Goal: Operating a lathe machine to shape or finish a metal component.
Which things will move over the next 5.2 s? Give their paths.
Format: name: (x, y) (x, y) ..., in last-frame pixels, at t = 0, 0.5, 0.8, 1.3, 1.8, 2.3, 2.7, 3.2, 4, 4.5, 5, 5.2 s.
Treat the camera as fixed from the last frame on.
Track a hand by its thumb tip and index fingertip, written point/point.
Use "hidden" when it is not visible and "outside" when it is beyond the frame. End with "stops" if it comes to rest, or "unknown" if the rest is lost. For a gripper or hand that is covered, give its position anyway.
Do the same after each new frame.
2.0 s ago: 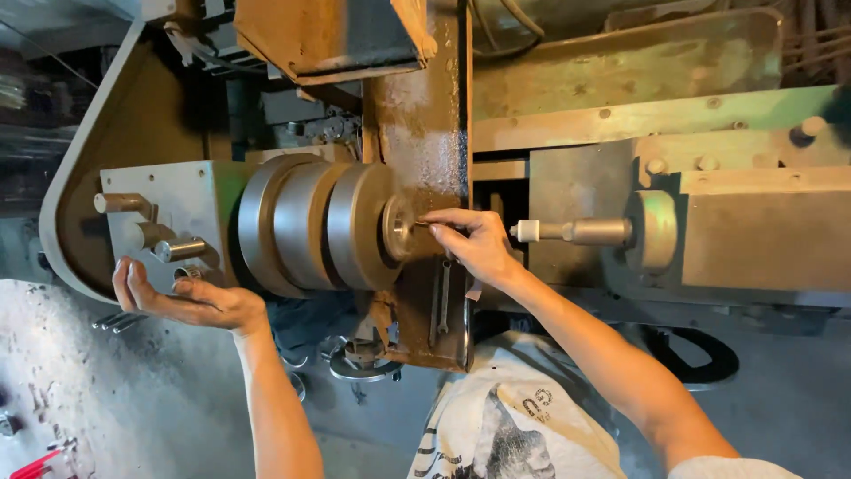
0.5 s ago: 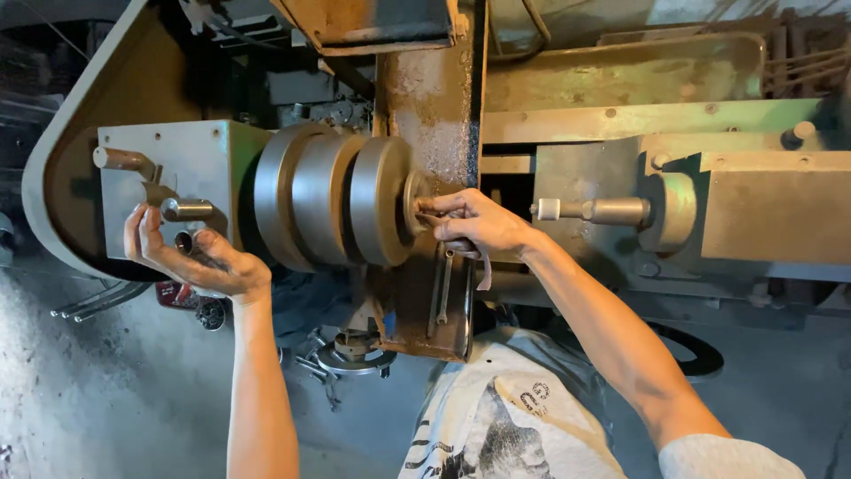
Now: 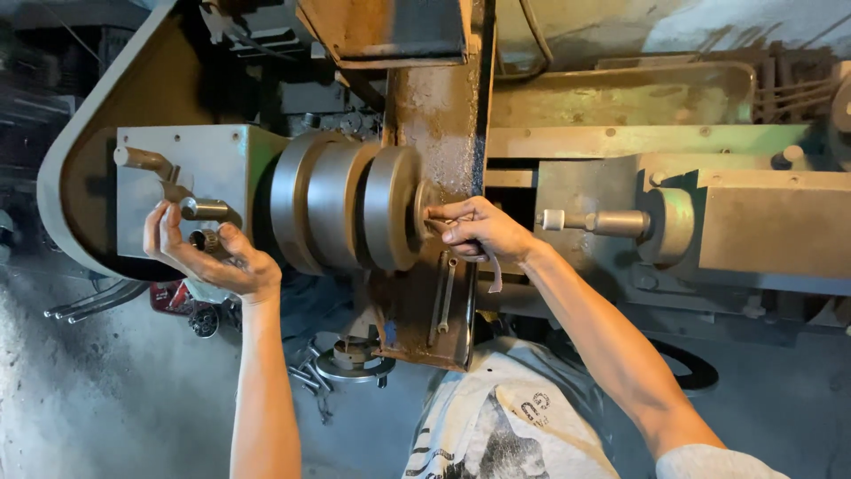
left hand: (222, 229)/(178, 202) (218, 227)/(174, 207) (221, 221)/(173, 206) (216, 209)/(175, 202) (212, 208)/(172, 200) (207, 203)/(164, 197) (208, 203)/(165, 197) (206, 201)/(161, 196) (214, 208)/(169, 201) stops
right hand: (449, 240)/(421, 216) (448, 238)/(421, 218) (449, 238)/(421, 218) (451, 234)/(421, 209) (449, 236)/(418, 211) (445, 233)/(418, 214) (439, 232)/(438, 228) (446, 234)/(419, 215) (443, 241)/(430, 237) (444, 241)/(424, 232) (441, 240)/(429, 236) (438, 240)/(446, 241)

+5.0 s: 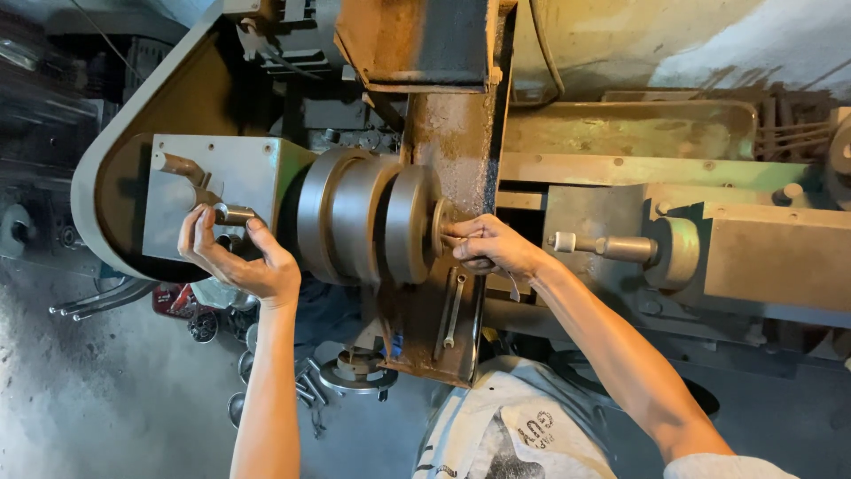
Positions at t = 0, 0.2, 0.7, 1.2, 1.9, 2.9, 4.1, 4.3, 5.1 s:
steel combination wrench: (455, 311) (455, 311) (455, 311) (455, 311) (455, 311) (455, 311) (455, 311) (455, 311) (418, 292)
left hand: (250, 218)/(212, 209) (248, 218)/(210, 211) (246, 220)/(208, 213) (246, 221)/(208, 215) (244, 219)/(205, 213) (475, 375)/(476, 344) (524, 345)/(523, 315) (452, 327)/(446, 304) (393, 312)/(395, 304)
right hand: (457, 256)/(445, 251) (455, 255)/(462, 257) (463, 256)/(446, 250) (461, 255)/(446, 249) (461, 250)/(435, 232) (627, 311)/(624, 304) (659, 330)/(647, 330) (489, 299)/(487, 286) (448, 257)/(449, 239)

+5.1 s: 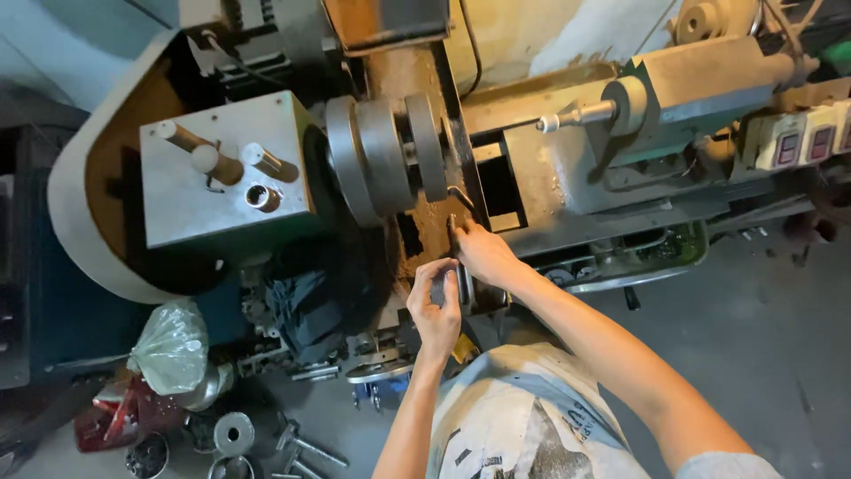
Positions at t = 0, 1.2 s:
steel combination wrench: (461, 259) (495, 235)
left hand: (449, 270)/(452, 258) (356, 107)/(343, 105)
right hand: (465, 253)/(461, 237) (487, 234)/(481, 208)

